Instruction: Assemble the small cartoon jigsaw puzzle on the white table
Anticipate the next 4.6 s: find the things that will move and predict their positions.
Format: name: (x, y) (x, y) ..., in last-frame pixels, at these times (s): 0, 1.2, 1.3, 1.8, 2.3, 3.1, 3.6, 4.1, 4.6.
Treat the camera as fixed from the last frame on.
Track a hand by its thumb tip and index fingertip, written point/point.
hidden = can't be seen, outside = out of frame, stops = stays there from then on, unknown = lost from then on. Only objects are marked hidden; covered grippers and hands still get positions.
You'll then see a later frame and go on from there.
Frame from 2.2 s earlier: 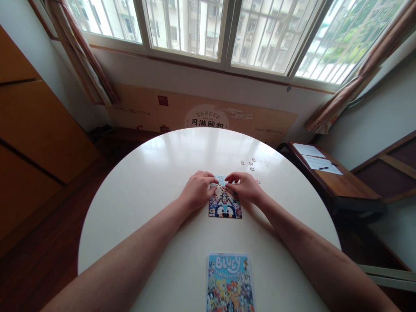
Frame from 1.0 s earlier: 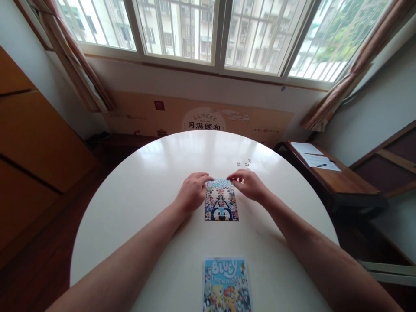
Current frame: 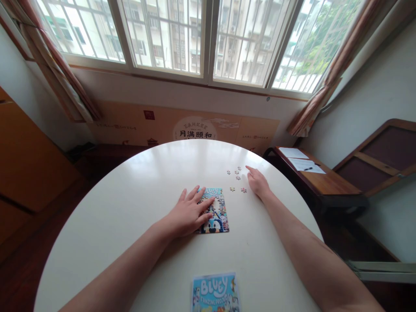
small jigsaw piece: (232, 189) (232, 189) (232, 189) (232, 189) (233, 190) (237, 193) (238, 194) (208, 201) (205, 201)
left hand: (212, 214)/(215, 200) (195, 186)/(195, 176) (195, 186)/(194, 176) (194, 186)/(194, 177) (193, 193)/(196, 184) (192, 194)/(196, 186) (192, 195)/(196, 186) (199, 200)/(201, 197) (199, 202)/(202, 201)
right hand: (250, 174)/(245, 166) (250, 176)/(246, 171) (252, 176)/(247, 170) (249, 178)/(244, 174) (234, 192)/(229, 192) (238, 195)/(234, 191) (240, 197)/(238, 196) (208, 201)/(208, 200) (207, 200)/(207, 202)

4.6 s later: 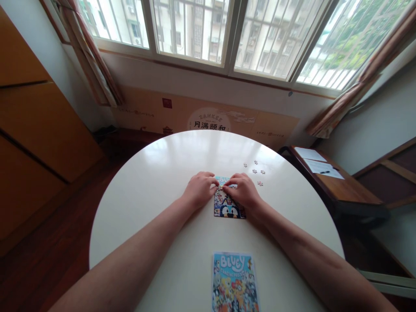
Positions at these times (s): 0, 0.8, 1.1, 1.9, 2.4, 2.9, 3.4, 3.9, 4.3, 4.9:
small jigsaw piece: (263, 172) (263, 172) (263, 172) (263, 172) (267, 173) (268, 176) (258, 177) (236, 189) (233, 190) hidden
left hand: (216, 187)/(219, 187) (215, 185)/(219, 184) (210, 186)/(222, 187) (209, 186)/(222, 188) (211, 187)/(223, 189) (213, 187)/(224, 189) (212, 186)/(222, 189) (214, 187)/(223, 188) (215, 188)/(223, 189) (230, 192)/(229, 181)
right hand: (224, 187)/(224, 188) (256, 166)/(250, 165) (275, 165)/(270, 164) (269, 171)/(263, 167) (266, 173)/(264, 171) (267, 176)/(267, 175) (255, 177)/(255, 176) (235, 188)/(234, 188) (234, 189)/(234, 189) (269, 165)/(265, 161)

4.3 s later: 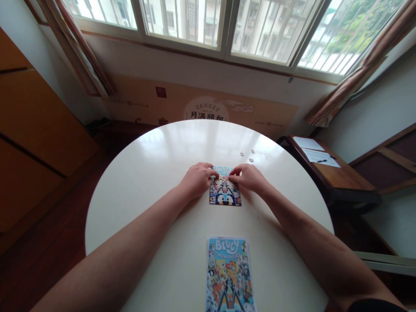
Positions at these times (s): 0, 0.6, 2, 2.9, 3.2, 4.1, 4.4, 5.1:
small jigsaw piece: (253, 152) (253, 152) (257, 158) (231, 179) (223, 177) (219, 178) stops
left hand: (210, 177)/(219, 178) (225, 181)/(224, 170) (219, 167)/(219, 154) (227, 182)/(229, 181) (219, 178)/(221, 177) (214, 180)/(216, 179) (213, 178)/(216, 180) (209, 178)/(217, 182)
right hand: (229, 178)/(230, 178) (265, 154)/(262, 150) (255, 159)/(258, 157) (232, 179)/(232, 175) (243, 171)/(238, 170) (228, 184)/(221, 183) (227, 185)/(218, 181) (227, 185)/(217, 182)

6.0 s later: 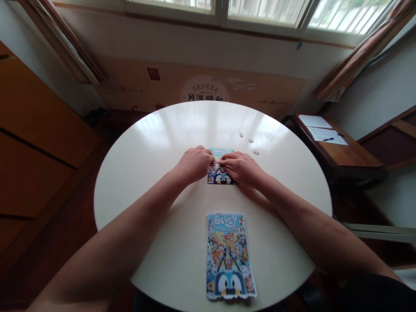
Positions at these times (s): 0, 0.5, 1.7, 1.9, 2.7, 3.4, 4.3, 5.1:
small jigsaw piece: (241, 135) (241, 135) (239, 138) (239, 139) (234, 149) (231, 166) (230, 161) (228, 161)
left hand: (207, 163)/(212, 168) (207, 162)/(213, 165) (199, 152)/(209, 152) (200, 152)/(208, 152) (209, 153)/(216, 152) (229, 169)/(229, 168) (229, 162)/(229, 161) (226, 160)/(226, 163)
right hand: (225, 168)/(217, 166) (228, 162)/(221, 160) (241, 140)/(243, 139) (244, 137)/(239, 133) (236, 150)/(236, 150) (234, 164)/(226, 155) (232, 164)/(232, 164) (230, 164)/(228, 163)

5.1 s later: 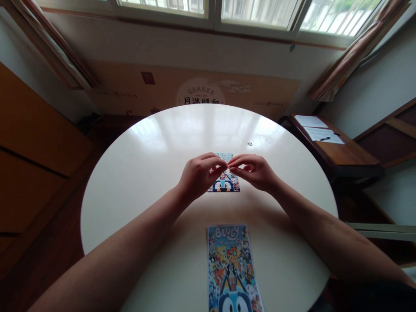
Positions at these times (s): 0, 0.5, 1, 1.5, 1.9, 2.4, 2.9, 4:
small jigsaw piece: (250, 144) (250, 144) (250, 144) (250, 144) (250, 144) (250, 144) (243, 167) (229, 166)
left hand: (226, 166)/(226, 169) (210, 159)/(213, 147) (215, 169)/(219, 164) (218, 171)/(223, 164) (223, 177)/(227, 168) (210, 155)/(209, 144) (208, 153)/(208, 145) (224, 170)/(229, 166)
right hand: (230, 170)/(228, 169) (230, 164)/(230, 164) (227, 168)/(225, 169) (270, 133)/(263, 127) (259, 140)/(255, 134) (258, 141)/(249, 142) (245, 171)/(242, 169) (230, 170)/(227, 164)

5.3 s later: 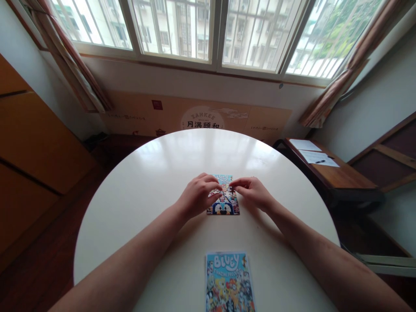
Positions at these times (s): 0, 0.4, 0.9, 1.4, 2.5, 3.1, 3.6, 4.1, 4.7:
small cartoon jigsaw puzzle: (222, 195) (222, 195) (222, 195) (222, 195) (222, 195) (222, 195) (222, 195) (222, 203) (221, 203)
left hand: (220, 194)/(222, 194) (220, 198)/(225, 194) (221, 198)/(222, 198) (220, 197)/(225, 195) (219, 196)/(226, 190) (218, 198)/(218, 180) (218, 200)/(218, 182) (219, 207)/(220, 188) (215, 190)/(213, 180)
right hand: (235, 189)/(229, 187) (231, 190)/(226, 189) (228, 193)/(226, 193) (229, 194)/(226, 195) (258, 173)/(253, 170) (259, 177)/(256, 174) (256, 177)/(252, 176) (248, 185)/(243, 184) (233, 188)/(229, 182)

